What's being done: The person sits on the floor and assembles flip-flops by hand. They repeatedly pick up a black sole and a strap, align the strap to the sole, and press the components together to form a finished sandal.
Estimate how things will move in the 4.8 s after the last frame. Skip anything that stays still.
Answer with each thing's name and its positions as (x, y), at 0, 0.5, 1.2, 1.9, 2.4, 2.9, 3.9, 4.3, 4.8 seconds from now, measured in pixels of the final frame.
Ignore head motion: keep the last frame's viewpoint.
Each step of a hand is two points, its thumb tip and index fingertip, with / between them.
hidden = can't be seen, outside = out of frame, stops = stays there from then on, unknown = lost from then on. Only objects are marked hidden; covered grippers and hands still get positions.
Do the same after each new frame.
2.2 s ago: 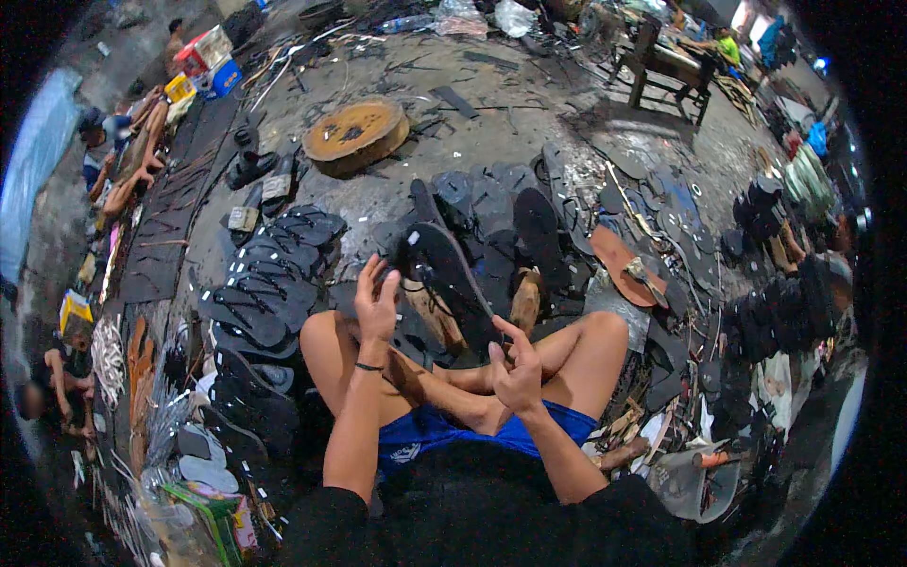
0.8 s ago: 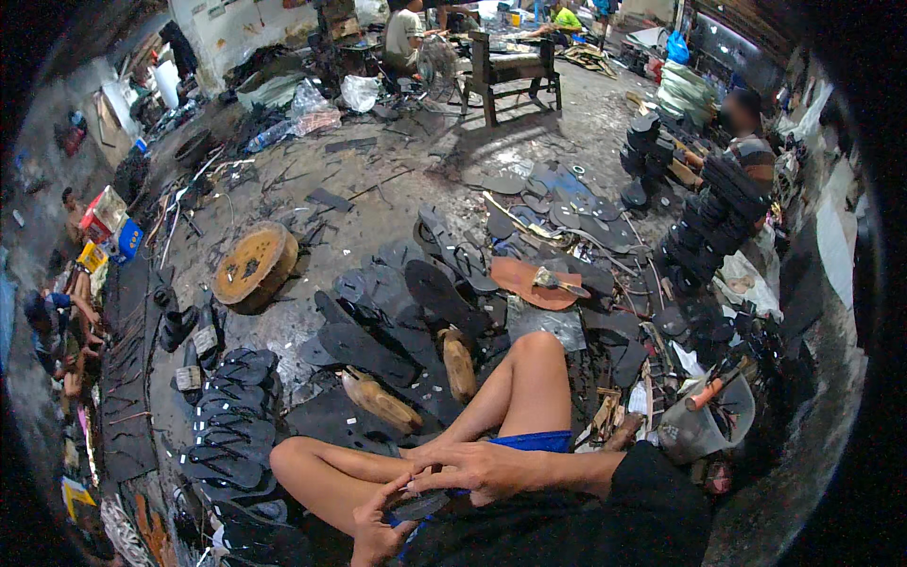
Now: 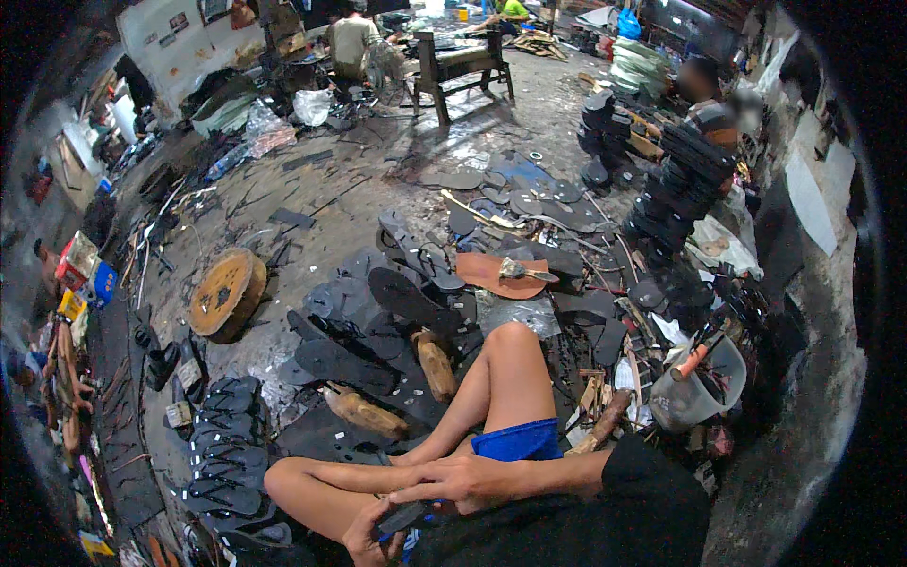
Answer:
darker wooden shoe last: (434, 363) (434, 363) (433, 358) (380, 507) (381, 510) (355, 495) (339, 488) (386, 516) (392, 527)
black flip-flop: (404, 516) (420, 523) (405, 486) (348, 488) (371, 495) (356, 499) (341, 484) (392, 506) (399, 514)
left hand: (411, 526)/(386, 507) (427, 540)/(415, 521) (423, 502)/(425, 482) (329, 512)/(351, 473) (338, 510)/(366, 471) (332, 509)/(369, 467) (311, 511)/(343, 462) outside/(380, 500) outside/(380, 522)
right hand: (450, 502)/(394, 495) (477, 518)/(428, 517) (431, 374)/(447, 350) (437, 527)/(416, 488) (433, 534)/(407, 493) (391, 520)/(375, 483) (416, 514)/(385, 463) (443, 502)/(433, 501) (458, 524)/(464, 538)

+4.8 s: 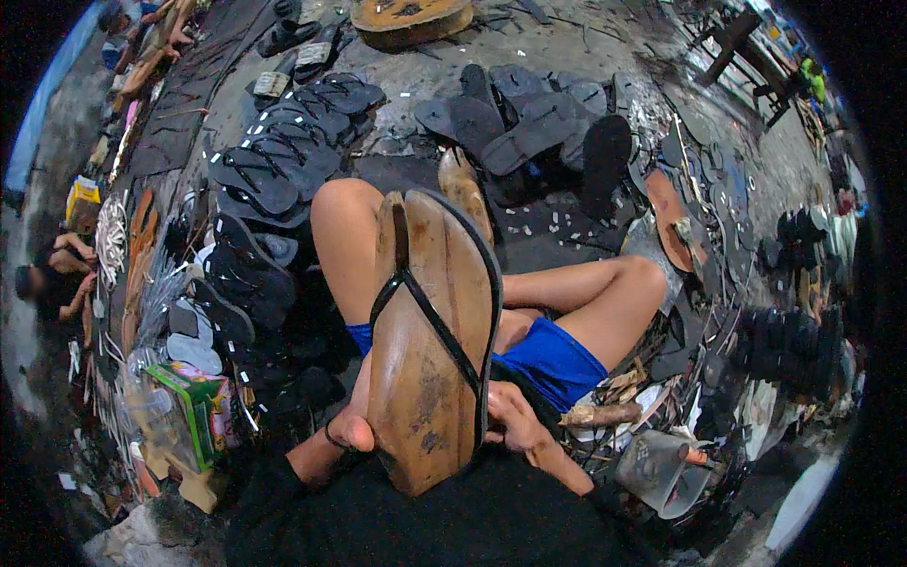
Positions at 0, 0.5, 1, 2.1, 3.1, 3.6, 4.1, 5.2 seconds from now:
darker wooden shoe last: (428, 343) (433, 252) (536, 362) (523, 316) (461, 251) (527, 220) (533, 210) (533, 210)
black flip-flop: (442, 333) (414, 248) (512, 329) (502, 268) (437, 242) (207, 282) (226, 317) (226, 317)
black flip-flop: (529, 137) (529, 137) (529, 137) (529, 137) (529, 137) (529, 137) (543, 140) (447, 357)
left hand: (359, 423)/(408, 321) (480, 332)/(402, 231) (475, 316)/(468, 337) (463, 339)/(466, 287) (392, 213)/(415, 206) (143, 283)/(144, 271) (373, 235)/(364, 210) (441, 373)/(452, 327)
right hand: (482, 392)/(468, 407) (449, 391)/(489, 296) (589, 383)/(532, 330) (499, 342)/(518, 275) (472, 315)/(506, 261) (529, 223)/(557, 213) (513, 163)/(542, 154) (472, 374)/(470, 337)

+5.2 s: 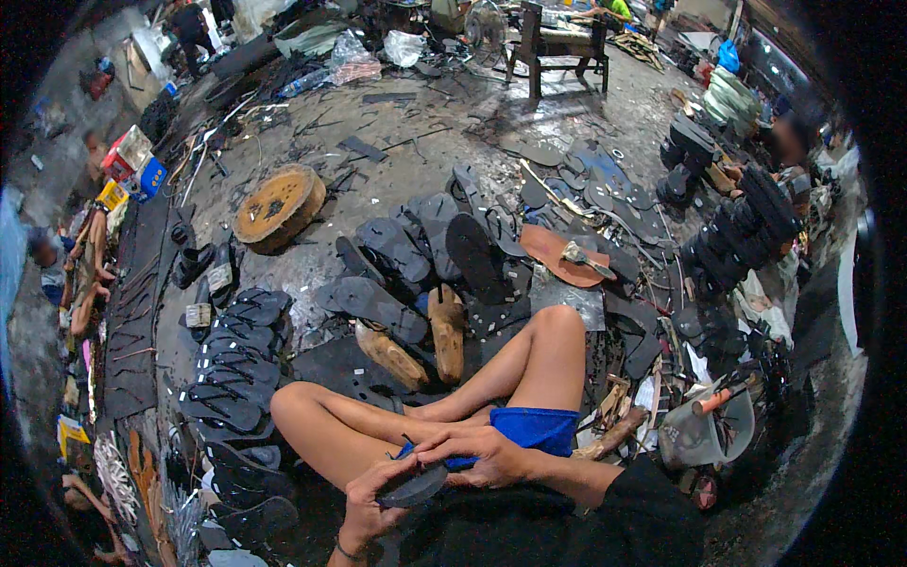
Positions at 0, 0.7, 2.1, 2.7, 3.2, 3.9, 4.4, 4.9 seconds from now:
lighter wooden shoe last: (390, 354) (390, 354) (412, 447) (377, 440) (359, 389) (403, 453) (363, 419) (453, 420)
black flip-flop: (412, 482) (407, 479) (346, 411) (363, 444) (352, 396) (405, 443) (348, 427) (423, 412)
left hand: (421, 495)/(410, 460) (412, 497)/(403, 458) (331, 424)/(366, 399) (346, 449)/(373, 420) (366, 398)/(356, 378) (377, 517)/(383, 436) (376, 469)/(337, 410) (443, 441)/(407, 411)
right hand: (446, 484)/(423, 460) (440, 481)/(423, 458) (465, 479)/(459, 438) (412, 473)/(409, 433) (403, 449)/(396, 389) (447, 457)/(428, 458) (442, 461)/(426, 416) (486, 462)/(448, 410)

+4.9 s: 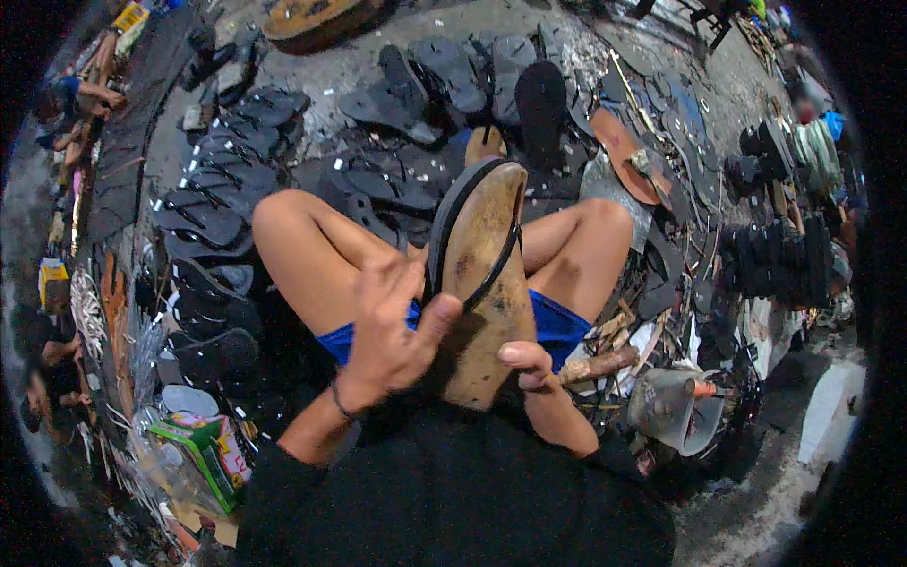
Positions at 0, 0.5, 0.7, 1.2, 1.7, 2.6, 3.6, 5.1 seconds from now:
lighter wooden shoe last: (482, 283) (520, 334) (523, 328) (479, 287) (461, 299) (432, 177) (445, 163) (445, 163)
black flip-flop: (453, 262) (477, 328) (475, 317) (455, 243) (453, 263) (370, 232) (212, 360) (212, 360)
black flip-flop: (383, 187) (383, 187) (383, 187) (383, 187) (383, 187) hidden (372, 136) (430, 379)
left hand: (461, 308)/(424, 253) (441, 369)/(438, 397) (438, 378)/(435, 411) (414, 322)/(398, 263) (412, 327)/(408, 293) (320, 220)/(389, 193) (289, 286)/(259, 263) (418, 390)/(424, 357)
right hand: (510, 354)/(471, 268) (563, 383)/(510, 330) (568, 389)/(514, 339) (453, 322)/(447, 268) (424, 328)/(431, 281) (457, 193)/(471, 165) (377, 188)/(411, 133) (467, 394)/(441, 349)

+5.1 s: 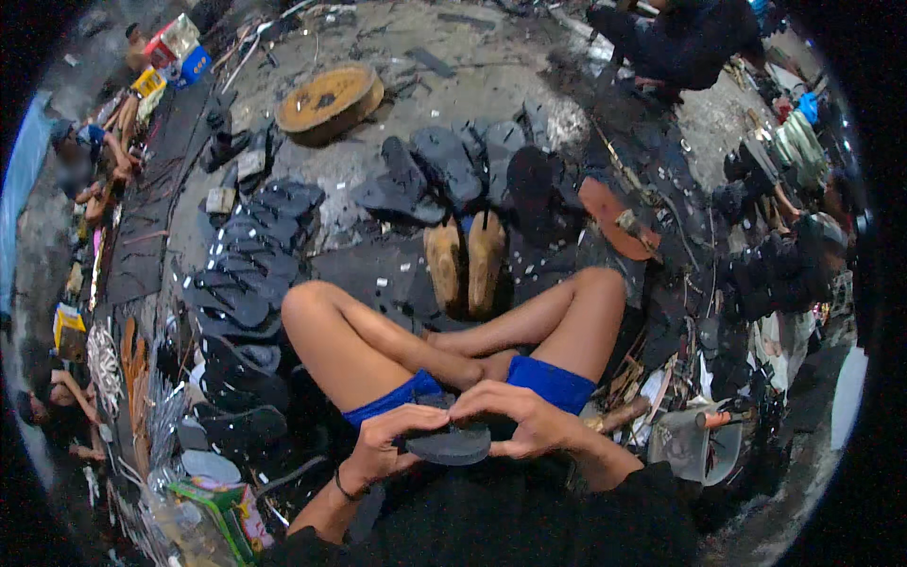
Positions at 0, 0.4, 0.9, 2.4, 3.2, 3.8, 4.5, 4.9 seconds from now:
lighter wooden shoe last: (446, 264) (446, 264) (446, 264) (386, 340) (415, 384) (413, 364) (511, 398) (512, 353)
black flip-flop: (448, 437) (449, 433) (455, 434) (380, 340) (434, 370) (405, 351) (476, 389) (479, 326)
left hand: (438, 447)/(442, 417) (445, 442)/(447, 412) (448, 443)/(451, 420) (364, 334)/(389, 314) (377, 434)/(401, 354) (453, 521)/(375, 354) (446, 442)/(450, 466) (435, 410)/(434, 370)
right hand: (482, 448)/(456, 409) (485, 445)/(464, 401) (491, 447)/(472, 419) (423, 385)/(439, 336) (463, 390)/(442, 389) (447, 408)/(431, 397) (580, 426)/(511, 405) (515, 391)/(515, 322)

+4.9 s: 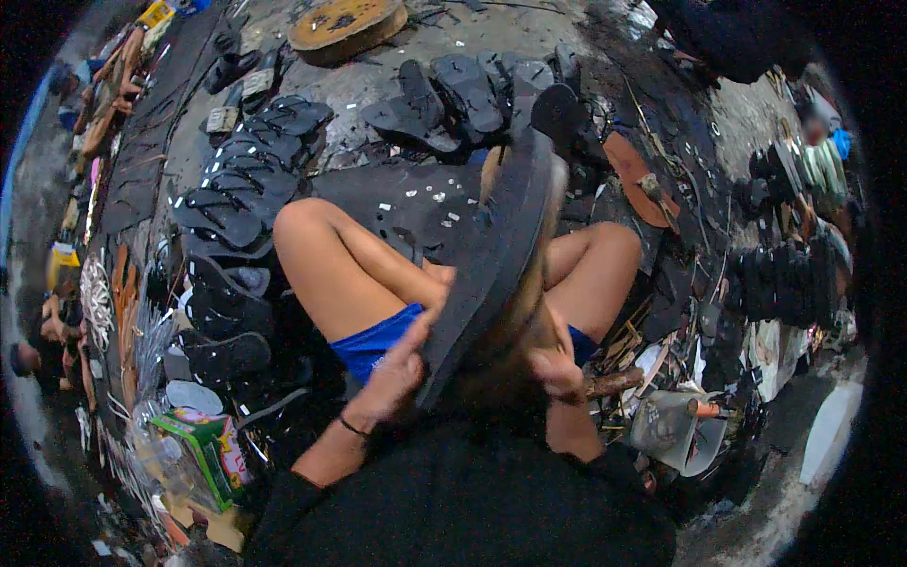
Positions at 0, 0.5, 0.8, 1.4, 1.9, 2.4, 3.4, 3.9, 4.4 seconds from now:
lighter wooden shoe last: (527, 305) (485, 311) (432, 263) (434, 206) (426, 205) (426, 205) (434, 210) (427, 316) (417, 329)
black flip-flop: (489, 269) (455, 280) (392, 251) (205, 375) (223, 356) stops
black flip-flop: (410, 126) (410, 126) (410, 126) (410, 126) (411, 112) (417, 344) (411, 323) (381, 261) (376, 281)
left hand: (431, 356)/(434, 311) (419, 341)/(419, 316) (365, 313)/(373, 257) (165, 389)/(178, 365) (260, 309)/(237, 288) (415, 370)/(418, 327) (422, 343)/(441, 309) (355, 274)/(387, 256) (329, 300)/(375, 265)
right hand: (520, 347)/(528, 271) (432, 344)/(447, 296) (444, 329)/(467, 249) (447, 226)/(456, 203) (450, 164)/(442, 151) (479, 357)/(485, 298) (437, 227)/(452, 206) (455, 373)/(468, 315) (458, 383)/(463, 321)

